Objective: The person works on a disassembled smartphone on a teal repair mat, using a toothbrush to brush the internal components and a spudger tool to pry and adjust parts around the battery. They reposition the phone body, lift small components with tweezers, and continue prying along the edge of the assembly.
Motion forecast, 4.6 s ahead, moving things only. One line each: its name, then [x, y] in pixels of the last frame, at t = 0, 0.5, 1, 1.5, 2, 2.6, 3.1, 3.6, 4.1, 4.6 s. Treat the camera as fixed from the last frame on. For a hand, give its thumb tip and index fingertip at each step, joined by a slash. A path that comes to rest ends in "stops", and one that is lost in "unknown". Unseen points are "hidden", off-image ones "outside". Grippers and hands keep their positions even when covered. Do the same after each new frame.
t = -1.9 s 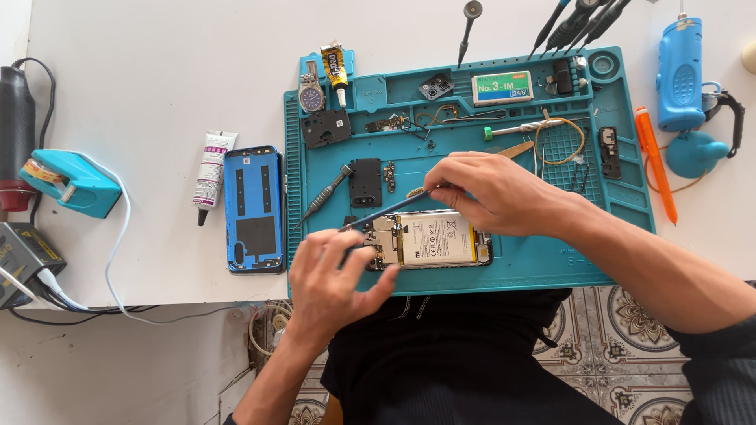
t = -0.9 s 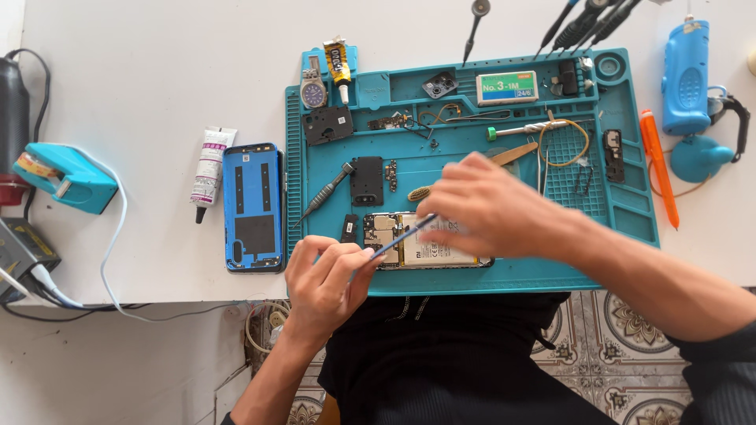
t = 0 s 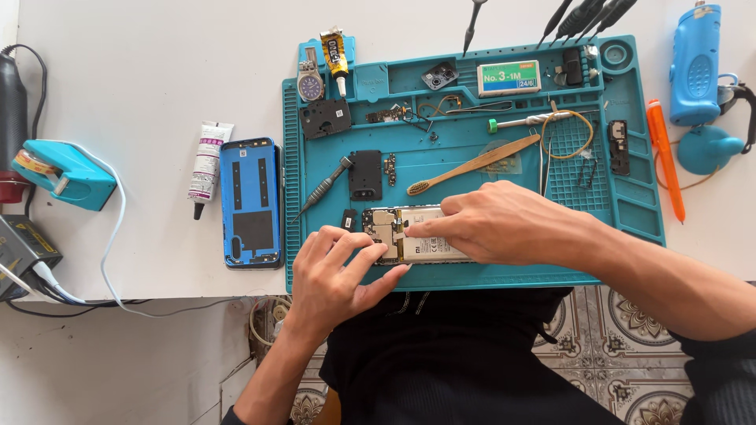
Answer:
blue spudger tool: [428, 228] [443, 227] [429, 242] [415, 258] [410, 261] [419, 272] [413, 275] [410, 276] [411, 272] [405, 279]
left hand: [404, 267]/[380, 250] [406, 267]/[383, 246] [407, 270]/[384, 244] [405, 270]/[377, 249] [400, 270]/[375, 249] [408, 282]/[381, 258] [411, 281]/[378, 262] stops
right hand: [448, 237]/[402, 227] [453, 238]/[394, 228] [442, 243]/[404, 221] [421, 269]/[392, 233] [413, 274]/[393, 240] [415, 285]/[388, 247] [405, 286]/[381, 249] [407, 292]/[391, 246] [412, 292]/[396, 248] [419, 292]/[390, 247]

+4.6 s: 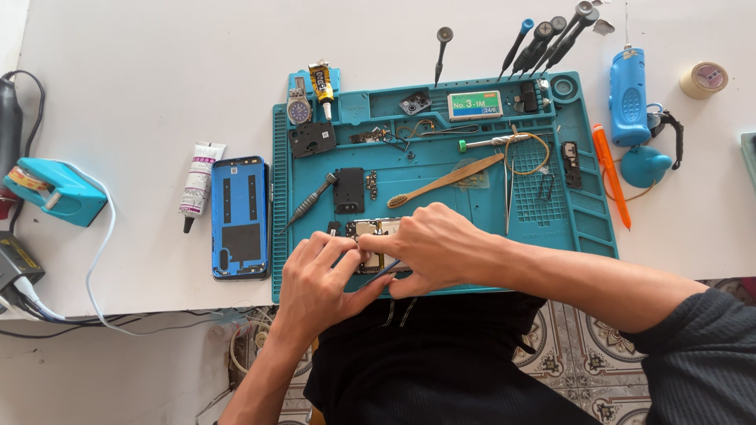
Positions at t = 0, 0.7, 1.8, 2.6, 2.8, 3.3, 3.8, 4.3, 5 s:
blue spudger tool: [383, 272] [393, 260] [394, 261] [386, 266] [386, 268] [402, 261] stops
left hand: [387, 274]/[360, 259] [384, 274]/[365, 245] [379, 271]/[357, 248] [382, 271]/[358, 249] [382, 274]/[359, 251] [390, 280]/[368, 251] [386, 279]/[365, 250] [382, 274]/[366, 249] [381, 280]/[346, 244]
right hand: [395, 283]/[370, 244] [398, 270]/[385, 241] [408, 261]/[372, 241] [393, 266]/[380, 246] [397, 270]/[385, 246] [412, 268]/[389, 252] [410, 271]/[387, 251] [406, 269]/[385, 248] [399, 281]/[372, 245]

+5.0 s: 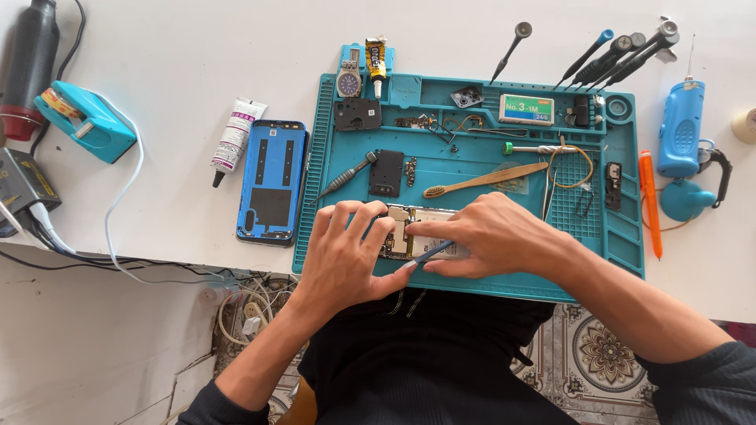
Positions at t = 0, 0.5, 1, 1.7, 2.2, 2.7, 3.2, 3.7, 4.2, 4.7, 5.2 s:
blue spudger tool: [432, 251] [425, 259] [441, 248] [427, 238] [413, 254] [437, 241] [444, 217] [450, 214] [448, 210] [440, 171] [431, 170]
left hand: [413, 267]/[384, 225] [413, 267]/[385, 224] [414, 265]/[393, 228] [410, 261]/[387, 231] [403, 263]/[391, 225] [411, 260]/[403, 226] [412, 264]/[404, 228] [416, 272]/[402, 230] [418, 272]/[399, 242] [416, 266]/[398, 234] [418, 269]/[396, 232]
right hand: [430, 271]/[407, 232] [419, 279]/[407, 239] [432, 268]/[414, 232] [423, 261]/[409, 220] [416, 286]/[414, 224] [436, 273]/[432, 225] [455, 222]/[443, 208] [465, 213]/[447, 205] [461, 211]/[447, 201] [459, 177]/[452, 155] [457, 183]/[441, 168]

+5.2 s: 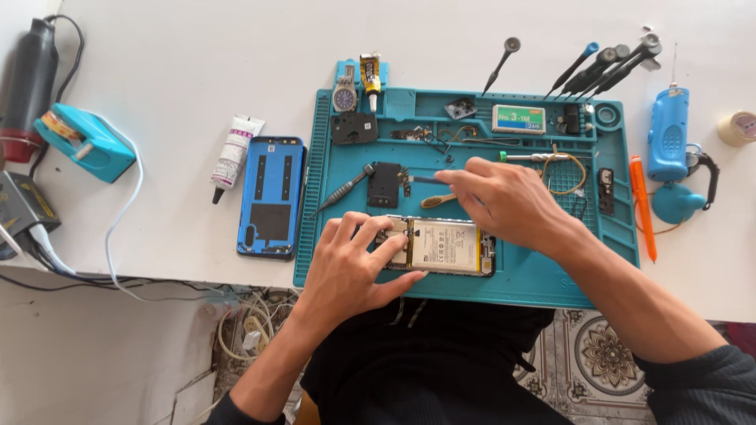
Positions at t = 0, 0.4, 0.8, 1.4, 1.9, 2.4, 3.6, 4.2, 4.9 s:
blue spudger tool: [430, 181] [416, 208] [426, 195] [443, 184] [455, 190] [462, 180] [434, 225] [432, 216] [427, 233]
bamboo toothbrush: [439, 201] [439, 201] [439, 201] hidden hidden [474, 195] [423, 233] [416, 223] [412, 242]
small black circuit board: [404, 182] [388, 198] [394, 203] [452, 198] hidden hidden [363, 172] [375, 176] [387, 184]
left hand: [420, 277]/[398, 242] [421, 273]/[396, 225] [423, 273]/[389, 210] [473, 273]/[454, 206] [475, 264]/[458, 197] [443, 232]/[397, 170] [380, 213]/[359, 171] [375, 210]/[371, 174] [383, 211]/[382, 178]
right hand: [455, 193]/[440, 179] [447, 213]/[428, 202] [454, 201]/[440, 189] [457, 193]/[457, 185] [461, 204]/[461, 177] [472, 202]/[482, 182] [455, 230]/[444, 220] [459, 219]/[447, 210] [457, 233]/[444, 220]

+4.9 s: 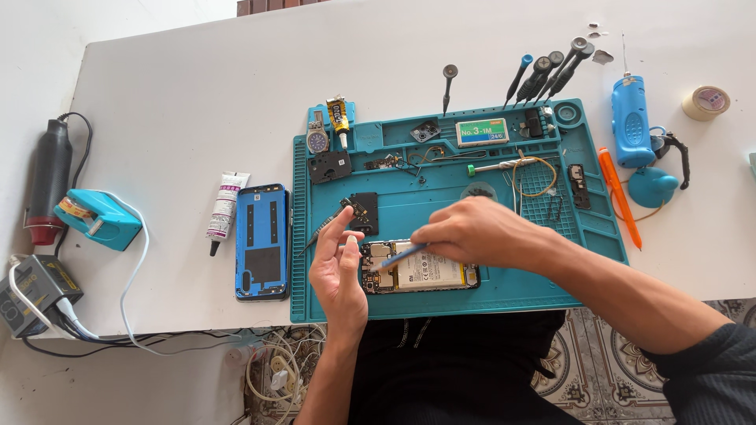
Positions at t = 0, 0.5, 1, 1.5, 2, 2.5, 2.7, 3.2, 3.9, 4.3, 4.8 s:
blue spudger tool: [402, 255] [405, 271] [404, 275] [403, 274] [412, 204] [418, 219] [422, 220] [427, 217] [423, 237] [427, 246] [429, 225]
bamboo toothbrush: [387, 266] hidden hidden hidden [411, 219] [445, 217] stops
small black circuit board: [358, 215] [361, 214] [363, 215] [365, 216] [365, 218] [420, 233] [425, 237] [416, 238] [414, 244] [423, 253] [420, 241]
left hand: [352, 242]/[349, 211] [354, 241]/[355, 212] [357, 242]/[358, 212] [357, 241]/[359, 212] [367, 242]/[362, 213] [424, 260]/[416, 229] [428, 261]/[420, 236] [417, 255]/[411, 240] [407, 251]/[403, 241] [418, 252]/[413, 242] [441, 256]/[415, 225]
right hand: [428, 251]/[416, 240] [429, 264]/[418, 255] [427, 265]/[417, 256] [423, 266]/[416, 257] [432, 208]/[430, 199] [424, 227]/[419, 217] [425, 229]/[426, 224] [424, 229]/[416, 228] [431, 250]/[428, 248] [430, 264]/[430, 260] [426, 248]/[439, 246]

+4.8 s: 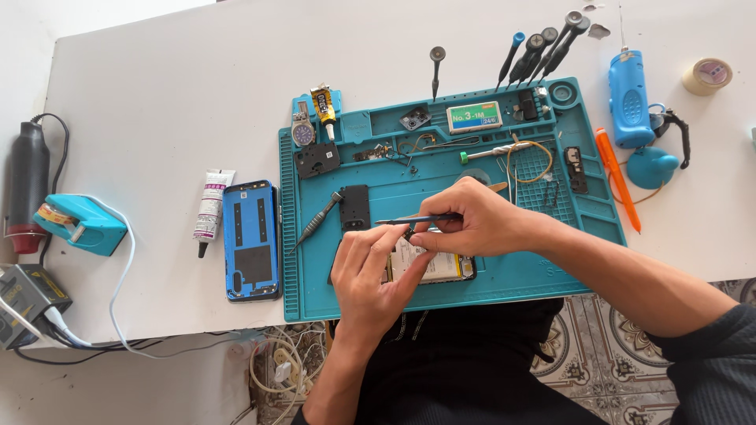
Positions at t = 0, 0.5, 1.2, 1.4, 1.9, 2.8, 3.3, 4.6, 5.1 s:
blue spudger tool: [419, 218] [442, 173] [438, 184] [434, 186] [434, 187] [429, 197] [427, 199] [429, 206] [429, 206]
small black circuit board: [410, 235] [452, 243] hidden hidden hidden hidden hidden hidden hidden
left hand: [432, 250]/[404, 220] [464, 262]/[441, 226] [481, 267]/[465, 231] [476, 267]/[462, 233] [477, 265]/[457, 233] [482, 258]/[452, 227] [486, 260]/[456, 225] [487, 266]/[464, 232] [488, 267]/[467, 250]
right hand: [417, 242]/[430, 239] [428, 196]/[444, 204] [430, 202]/[461, 212] [428, 204]/[460, 213] [427, 204]/[455, 213] [426, 211]/[442, 216] [425, 213]/[440, 215] [424, 219]/[439, 220] [426, 220]/[440, 219]

